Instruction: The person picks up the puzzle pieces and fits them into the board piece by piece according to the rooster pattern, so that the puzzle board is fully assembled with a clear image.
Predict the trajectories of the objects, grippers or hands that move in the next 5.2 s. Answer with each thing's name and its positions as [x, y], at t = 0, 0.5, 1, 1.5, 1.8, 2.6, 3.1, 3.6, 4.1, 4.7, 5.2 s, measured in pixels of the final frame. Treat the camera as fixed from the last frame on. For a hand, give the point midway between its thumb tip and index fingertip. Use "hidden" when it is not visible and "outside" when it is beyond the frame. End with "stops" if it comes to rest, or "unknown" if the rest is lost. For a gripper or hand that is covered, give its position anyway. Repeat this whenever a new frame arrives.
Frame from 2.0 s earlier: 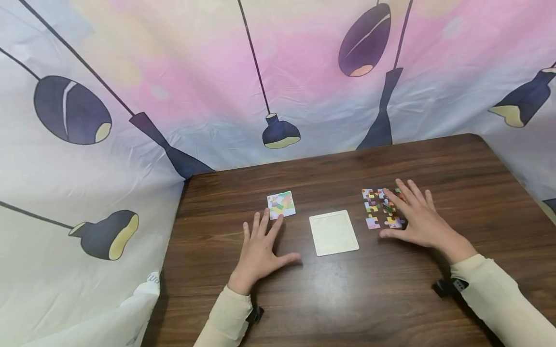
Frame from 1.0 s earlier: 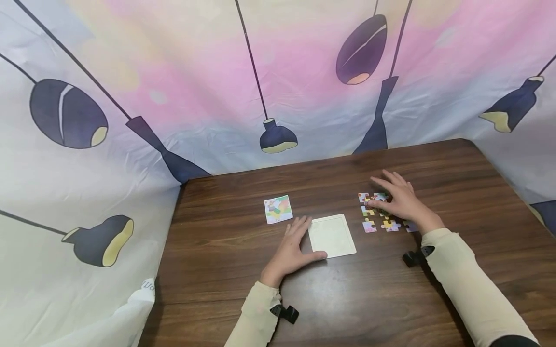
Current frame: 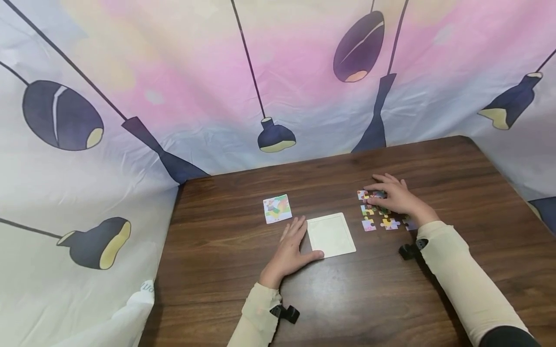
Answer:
lilac corner puzzle piece with red mark: [362, 195] [363, 194] [359, 195] [351, 202] [343, 208] [325, 220] [320, 224] [319, 225] stops
right hand: [360, 196] [360, 195] [357, 195] [348, 202] [340, 208] [322, 220] [315, 224] [316, 226] [312, 226] [331, 211] [378, 193]

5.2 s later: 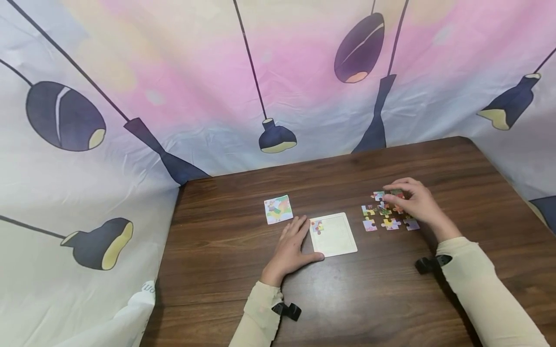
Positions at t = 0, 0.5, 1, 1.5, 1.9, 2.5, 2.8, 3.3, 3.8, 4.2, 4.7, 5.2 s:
blue and lilac edge puzzle piece: [379, 196] [379, 196] [379, 196] [379, 195] [379, 194] [380, 194] [380, 190] [369, 194] [342, 213] [331, 220] [328, 224] [328, 224]
right hand: [379, 193] [386, 190] [380, 194] [378, 194] [378, 193] [377, 193] [378, 190] [368, 194] [340, 214] [329, 220] [325, 224] [322, 225]

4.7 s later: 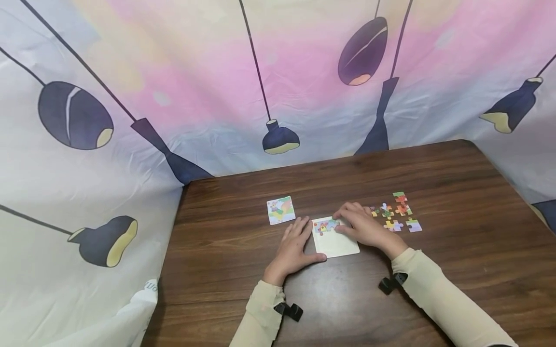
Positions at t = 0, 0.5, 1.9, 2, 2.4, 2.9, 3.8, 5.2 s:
right hand: [327, 225] [324, 226] [354, 204] [368, 200] [406, 193] [404, 194] [397, 194] [396, 193]

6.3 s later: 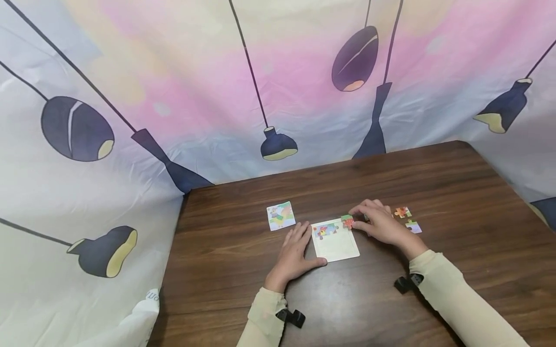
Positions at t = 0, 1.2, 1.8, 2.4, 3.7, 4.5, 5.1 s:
lilac, yellow and green edge puzzle piece: [369, 215] [369, 215] [369, 215] [369, 216] [343, 228] [322, 241] [322, 241]
right hand: [345, 221] [332, 231] [361, 214] [368, 216] [342, 227] [321, 240] [321, 242]

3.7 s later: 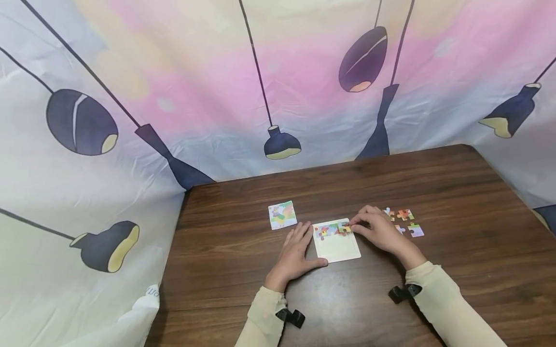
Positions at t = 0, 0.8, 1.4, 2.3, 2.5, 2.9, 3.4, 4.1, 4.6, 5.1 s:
lilac, yellow and green edge puzzle piece: [345, 228] [324, 241] stops
right hand: [344, 228] [323, 240] [322, 242] [316, 244] [316, 244] [315, 245] [316, 245] [316, 244] [313, 244] [351, 220]

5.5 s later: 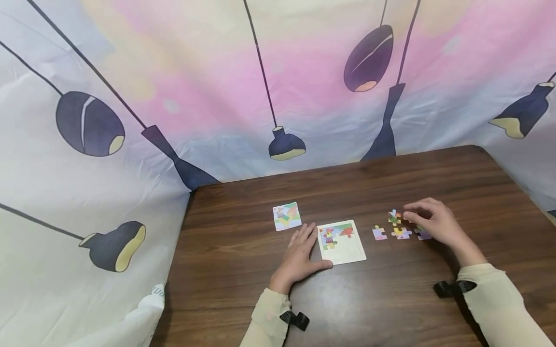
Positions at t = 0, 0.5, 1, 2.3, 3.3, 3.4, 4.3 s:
green and white center puzzle piece: [394, 218] [394, 218] [393, 215] [390, 213] [348, 235] [345, 236] [337, 240]
right hand: [399, 212] [396, 216] [392, 216] [388, 215] [346, 234] [343, 236] [335, 242]

